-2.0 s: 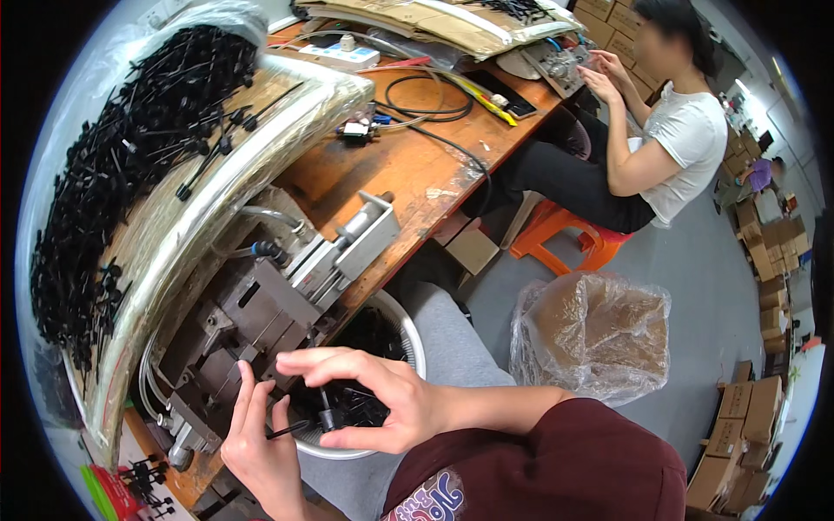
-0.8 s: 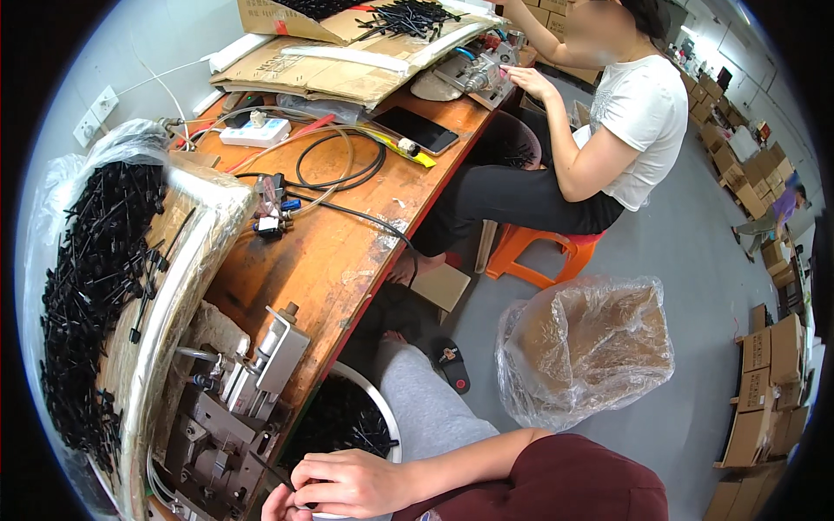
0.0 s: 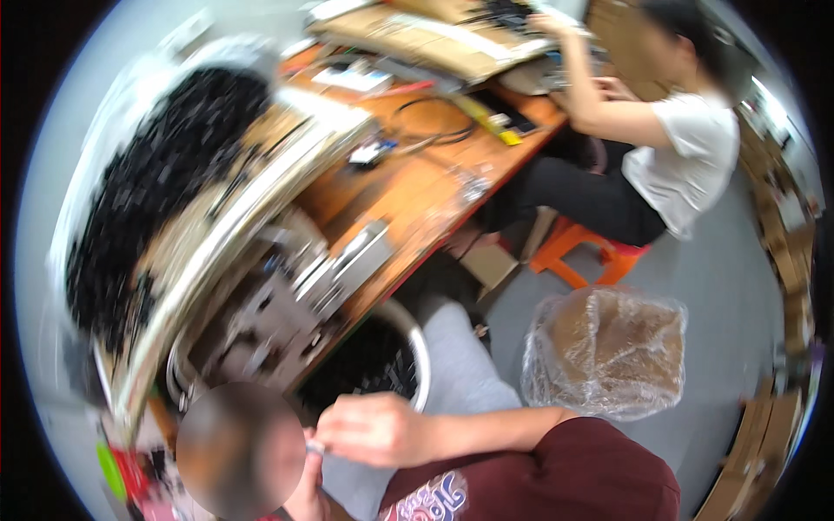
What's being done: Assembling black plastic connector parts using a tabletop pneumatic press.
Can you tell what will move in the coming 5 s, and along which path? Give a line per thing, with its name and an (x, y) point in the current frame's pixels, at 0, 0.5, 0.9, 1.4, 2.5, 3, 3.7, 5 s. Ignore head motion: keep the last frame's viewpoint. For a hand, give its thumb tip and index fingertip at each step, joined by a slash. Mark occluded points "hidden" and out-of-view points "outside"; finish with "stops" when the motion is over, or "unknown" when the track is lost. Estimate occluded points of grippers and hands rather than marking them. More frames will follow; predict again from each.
black plastic stem part: (286, 363) (267, 357) (265, 347) (268, 429) hidden (297, 423) (323, 396) (321, 410)
black plastic stem part: hidden (266, 444) (261, 431) (293, 462) (250, 476) (303, 459) (332, 435) (342, 443)
left hand: (314, 450)/(285, 421) (263, 452)/(277, 420) (261, 441)/(287, 430) (275, 449)/(304, 435) (251, 457)/(248, 452) (306, 439)/(309, 433) (360, 473)/(331, 453) (362, 463)/(338, 450)
right hand: (335, 448)/(324, 438) (312, 394)/(296, 383) (310, 384)/(293, 376) (257, 421)/(256, 418) (236, 452)/(229, 449) (293, 415)/(290, 412) (315, 368)/(313, 380) (312, 384)/(309, 392)

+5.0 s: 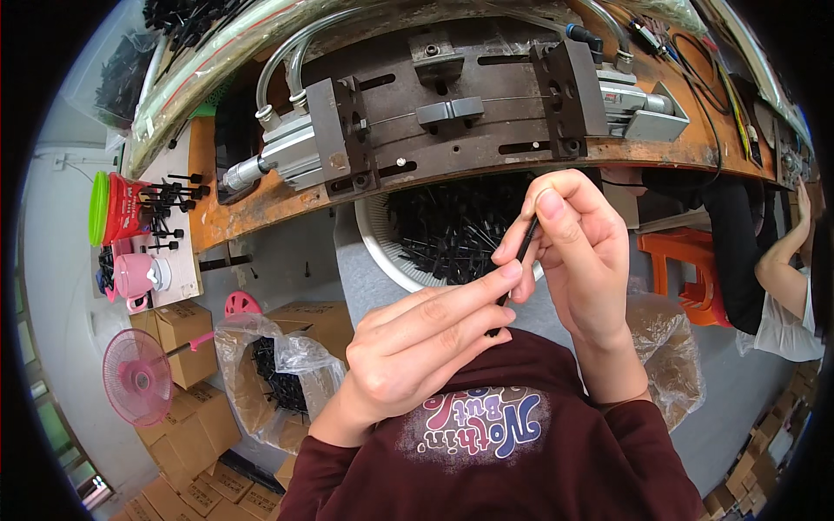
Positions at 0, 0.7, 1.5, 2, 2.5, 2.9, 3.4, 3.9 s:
black plastic stem part: (528, 240) (524, 214) hidden hidden hidden hidden hidden hidden
black plastic stem part: (503, 300) (481, 197) (454, 103) (457, 105) hidden hidden hidden hidden
left hand: (506, 341)/(499, 309) (492, 320)/(494, 294) (474, 188)/(468, 162) (482, 199)/(473, 173) (473, 322)/(483, 260) (475, 334)/(485, 278) (482, 336)/(494, 286) (493, 335)/(508, 288)
right hand: (550, 196)/(524, 203) (515, 236)/(505, 225) (528, 236)/(519, 230) outside outside outside outside outside

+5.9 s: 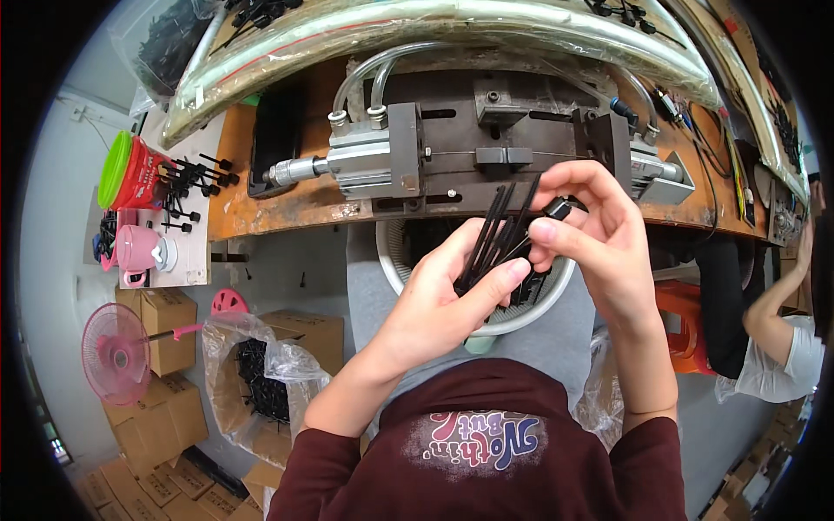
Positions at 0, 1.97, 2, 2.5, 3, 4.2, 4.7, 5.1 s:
bunch of black plastic stem parts: (498, 247) (420, 240) (410, 240) (410, 244) (490, 330) (410, 248) (391, 259) (383, 280)
black plastic stem part: (553, 212) (519, 192) (523, 190) (506, 155) (501, 199) hidden hidden hidden
black plastic stem part: hidden hidden hidden hidden (531, 303) (507, 167) (508, 154) (503, 151)
left hand: (523, 266)/(526, 239) (450, 244)/(466, 240) (444, 243)/(458, 238) (439, 247)/(465, 241) (482, 292)/(495, 260) (448, 244)/(477, 217) (428, 244)/(457, 243) (394, 246)/(433, 261)
right hand: (543, 217)/(543, 181) (517, 262)/(525, 236) (521, 251)/(530, 225) (517, 227)/(523, 208) (533, 321)/(521, 279) (482, 299)/(475, 271) (529, 239)/(525, 215) (513, 237)/(519, 222)

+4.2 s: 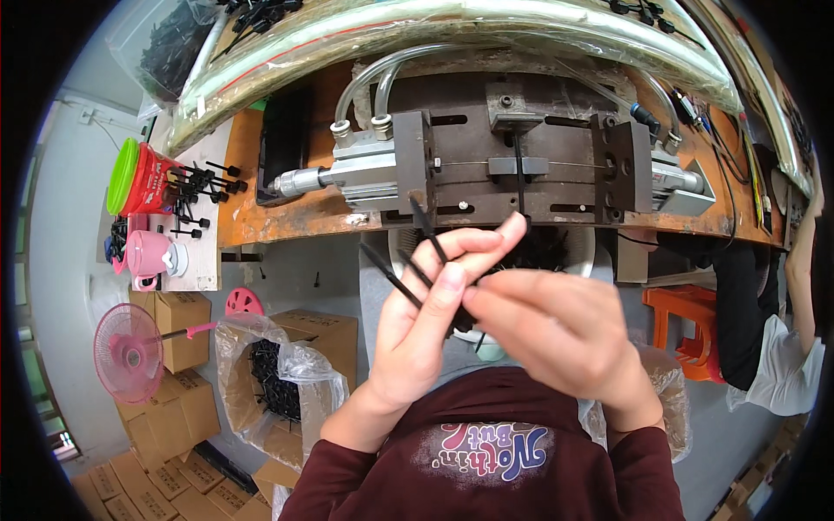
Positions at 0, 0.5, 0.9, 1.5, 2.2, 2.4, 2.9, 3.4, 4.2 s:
bunch of black plastic stem parts: (417, 271) (399, 280) (389, 302) (400, 311) (473, 323) (429, 308) (414, 293) (457, 260) (475, 259)
black plastic stem part: (520, 182) (523, 164) (516, 161) (493, 251) hidden hidden hidden hidden hidden
black plastic stem part: hidden hidden hidden hidden (484, 317) (498, 295) (496, 274) (532, 247) (515, 165)
left hand: (457, 266)/(488, 234) (437, 264)/(467, 261) (401, 266)/(442, 281) (363, 264)/(405, 288) (458, 267)/(513, 278) (438, 259)/(475, 238) (450, 303)/(445, 244) (473, 299)/(468, 224) (489, 322)/(479, 287)
right hand: (493, 318)/(485, 293) (543, 254)/(540, 229) (527, 252)/(533, 237) (498, 315)/(502, 303) (505, 376)/(506, 357) (506, 366)/(518, 350) (500, 342)/(511, 325) (520, 315)/(533, 294) (531, 253)/(531, 229)

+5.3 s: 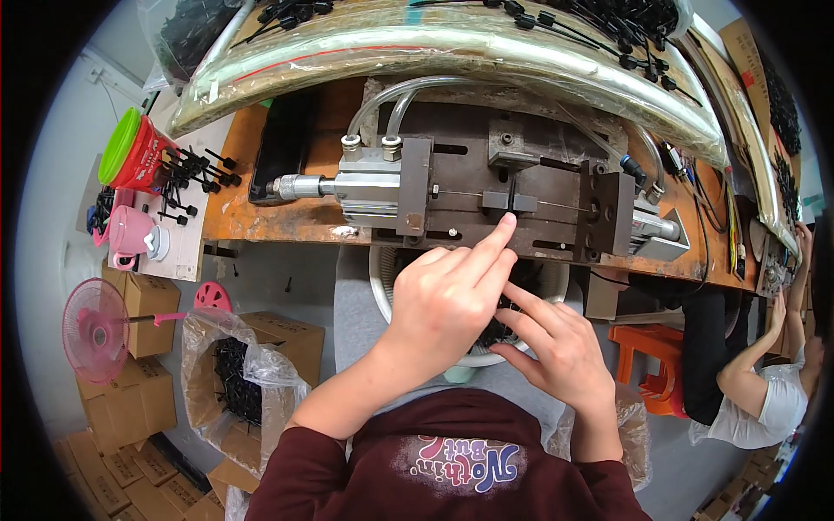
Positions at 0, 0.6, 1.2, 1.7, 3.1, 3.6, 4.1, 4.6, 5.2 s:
bunch of black plastic stem parts: (528, 18) (528, 18) (491, 21) outside (618, 342) (587, 328) (591, 316) (529, 309) (520, 326)
black plastic stem part: hidden hidden hidden hidden (599, 321) (569, 301) (586, 288) (519, 281) (502, 283)
left hand: (495, 281)/(503, 260) (499, 272)/(506, 252) (502, 392)/(526, 354) (485, 350)/(489, 320) (493, 283)/(504, 256) (484, 264)/(492, 245) (482, 279)/(491, 259) (485, 336)/(499, 304) (483, 332)/(501, 306)
right hand: (504, 348)/(512, 320) (573, 30)/outside (516, 29)/(480, 10) outside (599, 344)/(623, 320) (565, 331)/(592, 309) (574, 315)/(588, 310) (508, 308)/(523, 300) (492, 330)/(505, 318)

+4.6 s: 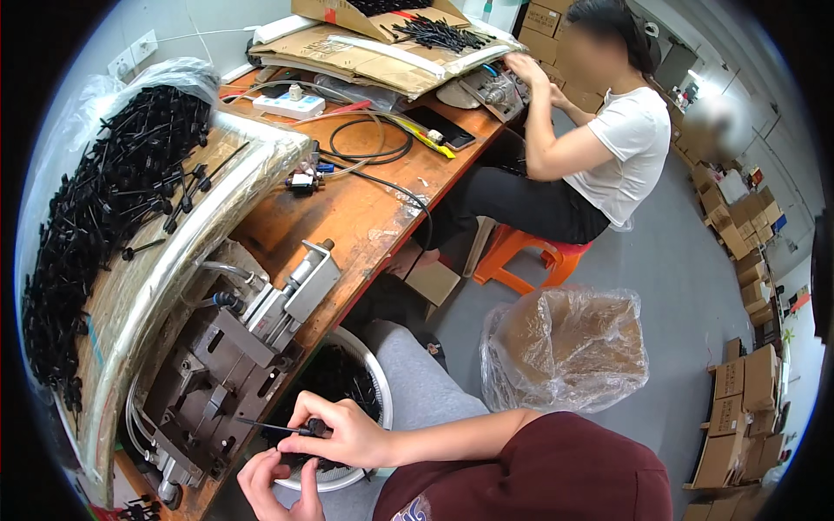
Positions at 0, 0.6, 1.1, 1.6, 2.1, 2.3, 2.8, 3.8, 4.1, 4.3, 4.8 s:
bunch of black plastic stem parts: (305, 429) (307, 446) (307, 442) (303, 432) (326, 414) (326, 413) (329, 391) (226, 390) (224, 386) (232, 394) hidden
black plastic stem part: (276, 426) (267, 440) (269, 463) (298, 465) (229, 416) (220, 396) (216, 388) hidden hidden hidden hidden
left hand: (311, 466)/(275, 454) (305, 466)/(282, 452) (297, 489)/(283, 479) (330, 499)/(309, 485) (277, 454)/(257, 441) (270, 439)/(251, 426) (266, 434)/(251, 423) (376, 466)/(365, 456) (379, 466)/(359, 459) (374, 466)/(360, 455) (321, 444)/(298, 434)
right hand: (288, 447)/(296, 428) (288, 472)/(297, 451) (287, 460)/(277, 456) (282, 438)/(275, 452) (317, 397)/(285, 415) (318, 401)/(293, 410) (349, 402)/(329, 368) (268, 425)/(254, 419) (268, 419)/(254, 414) (266, 420)/(252, 412) (345, 438)/(324, 426)

